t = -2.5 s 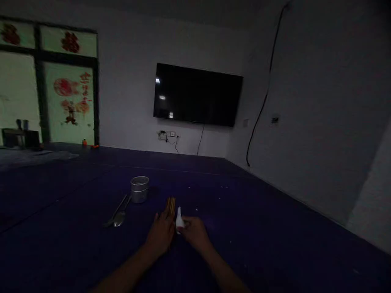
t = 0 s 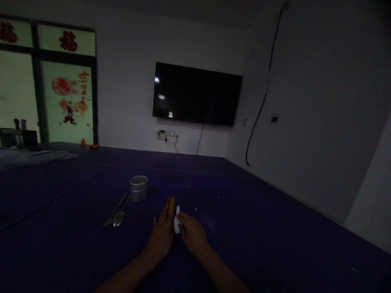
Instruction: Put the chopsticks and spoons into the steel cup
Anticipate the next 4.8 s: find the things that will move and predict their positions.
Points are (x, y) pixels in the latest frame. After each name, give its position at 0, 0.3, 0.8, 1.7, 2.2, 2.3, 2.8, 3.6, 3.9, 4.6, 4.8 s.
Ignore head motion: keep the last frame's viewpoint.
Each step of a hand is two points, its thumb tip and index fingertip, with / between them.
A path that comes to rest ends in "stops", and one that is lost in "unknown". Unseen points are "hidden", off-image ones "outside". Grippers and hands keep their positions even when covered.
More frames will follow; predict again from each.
steel cup: (139, 190) (139, 190) (139, 190) (139, 190) (139, 190) (139, 190) (139, 190) (139, 190) (160, 195) (155, 195) (152, 191)
shiny metal spoon: (122, 213) (122, 213) (122, 213) (122, 213) (127, 200) (127, 198) (134, 185) (185, 207) (194, 207) (193, 213) (193, 214)
left hand: (169, 229)/(174, 211) (167, 230)/(174, 211) (169, 228)/(174, 213) (122, 205)/(119, 206) (120, 208)/(120, 210) (121, 204)/(120, 205) (130, 191)/(128, 196) (178, 217)/(178, 216) (163, 205)/(163, 191) (148, 205)/(150, 191) (149, 202)/(146, 192)
right hand: (181, 225)/(174, 215) (182, 226)/(174, 216) (182, 226)/(174, 217) (181, 220)/(174, 216) (181, 220)/(175, 216) (181, 220)/(175, 215) (182, 216)/(176, 213) (182, 210)/(176, 220) (196, 204)/(190, 212) (195, 209)/(189, 214) (195, 210)/(189, 216)

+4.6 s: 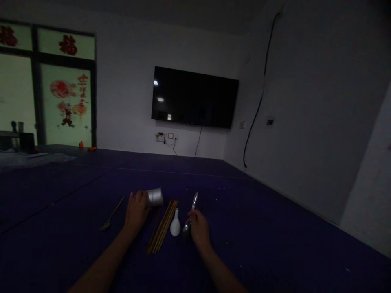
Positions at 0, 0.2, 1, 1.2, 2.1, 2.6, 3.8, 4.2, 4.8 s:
steel cup: (153, 198) (151, 194) (137, 192) stops
shiny metal spoon: (191, 216) (190, 216) (189, 220) (188, 222) (185, 228) (183, 226) (181, 223) stops
bundle of wooden chopsticks: (164, 226) (164, 226) (164, 226) (164, 226) (168, 218) (165, 221) (163, 222) (165, 206) (165, 206)
left hand: (146, 207)/(148, 194) (147, 205)/(144, 194) (141, 196)/(121, 189) (157, 201)/(152, 192) (168, 224)/(162, 223) (167, 223)/(161, 223) (166, 222)/(160, 223) (174, 227)/(179, 217) (174, 231)/(178, 219)
right hand: (193, 211)/(187, 216) (193, 212)/(187, 218) (192, 215)/(186, 217) (188, 215)/(184, 218) (186, 221)/(183, 220) (185, 227)/(181, 224) (182, 227)/(175, 226) (183, 226)/(176, 228) (182, 223)/(177, 225)

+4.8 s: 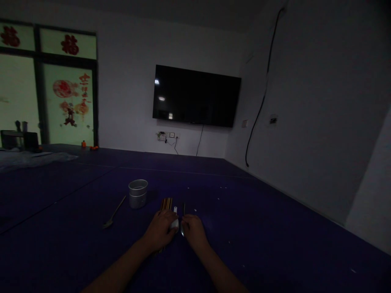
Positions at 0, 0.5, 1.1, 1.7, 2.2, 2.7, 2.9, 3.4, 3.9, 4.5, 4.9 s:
shiny metal spoon: (183, 221) (183, 220) (183, 221) (183, 209) (183, 209) (183, 209) (183, 209) (183, 209) (183, 209) (182, 221) (182, 222)
bundle of wooden chopsticks: (167, 205) (167, 205) (167, 205) (164, 226) stops
left hand: (176, 230)/(180, 218) (175, 230)/(180, 219) (175, 228)/(179, 219) (162, 218)/(165, 214) (161, 218)/(166, 210) (166, 216)/(165, 209) (166, 217)/(165, 209) (165, 217)/(166, 209) (164, 218)/(165, 209) (165, 218)/(165, 209) (163, 209)/(164, 209)
right hand: (184, 222)/(178, 224) (183, 221)/(178, 222) (183, 221)/(178, 220) (178, 221)/(173, 215) (162, 248)/(159, 237) (161, 250)/(158, 240) (162, 250)/(157, 239) (164, 250)/(159, 239) (164, 250)/(159, 241) (185, 224)/(180, 226) (184, 223)/(179, 225)

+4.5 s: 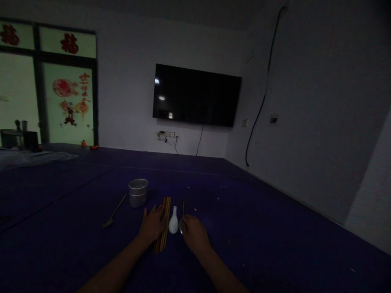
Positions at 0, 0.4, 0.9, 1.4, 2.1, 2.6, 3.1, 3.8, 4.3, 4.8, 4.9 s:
long metal spoon: (114, 213) (114, 213) (121, 202) (112, 192) (188, 210) (197, 207) (185, 202) (196, 210) (193, 215) stops
bundle of wooden chopsticks: (164, 225) (164, 224) (164, 211) stops
left hand: (165, 217)/(165, 208) (163, 208)/(164, 208) (115, 209)/(115, 208) (111, 203)/(111, 200) (173, 222)/(183, 214) (177, 223)/(182, 212) (176, 220)/(179, 219) (172, 217)/(174, 212) (172, 217)/(172, 213) stops
right hand: (185, 223)/(180, 225) (184, 222)/(179, 224) (185, 220)/(180, 214) (185, 219)/(178, 213) (184, 210)/(178, 211) (197, 205)/(189, 209) (179, 212)/(174, 214) (194, 210)/(191, 221) (193, 216)/(192, 226) stops

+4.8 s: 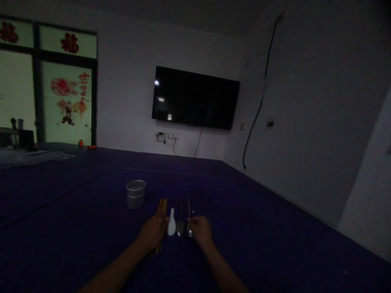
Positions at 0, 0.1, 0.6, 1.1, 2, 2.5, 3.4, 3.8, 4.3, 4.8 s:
steel cup: (136, 195) (136, 195) (136, 195) (136, 195) (136, 195) (136, 195) (136, 195) (136, 192) (163, 196) (202, 200)
long metal spoon: (189, 218) (190, 219) (188, 221) (187, 223) (186, 210) (186, 222) stops
left hand: (169, 219)/(170, 216) (168, 219)/(169, 216) (164, 223)/(169, 218) (170, 225)/(175, 214) (170, 230)/(174, 217) (170, 229)/(174, 217) (170, 226)/(175, 216) (139, 199)/(140, 187) (160, 210)/(164, 205) (168, 214)/(171, 201)
right hand: (190, 220)/(188, 229) (189, 220)/(188, 229) (188, 220)/(187, 228) (188, 220)/(187, 217) (179, 226)/(174, 225) (190, 226)/(184, 228) (187, 224)/(181, 226) (188, 222)/(180, 222) (182, 217)/(187, 197) (195, 208)/(210, 195)

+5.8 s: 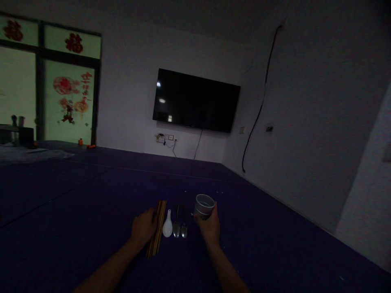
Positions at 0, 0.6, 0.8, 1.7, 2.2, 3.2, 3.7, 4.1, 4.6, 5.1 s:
pair of wooden chopsticks: hidden hidden hidden (152, 227) (151, 227) (149, 227) (147, 228) (145, 225) (171, 207) (185, 210)
left hand: (155, 218)/(155, 216) (155, 218)/(156, 217) (155, 219)/(157, 217) (153, 218)/(154, 218) (152, 218)/(153, 219) (152, 220)/(149, 224) (149, 220)/(148, 224) (148, 217)/(146, 221) (168, 214)/(166, 218) (179, 230)/(181, 224)
right hand: (196, 213)/(216, 201) (174, 231)/(166, 229) (175, 229)/(169, 228) (175, 229)/(169, 227) (175, 229)/(169, 230) (175, 229)/(169, 229) (175, 229)/(169, 229) (176, 227)/(170, 225) (170, 225)/(165, 221) (182, 217)/(178, 226)

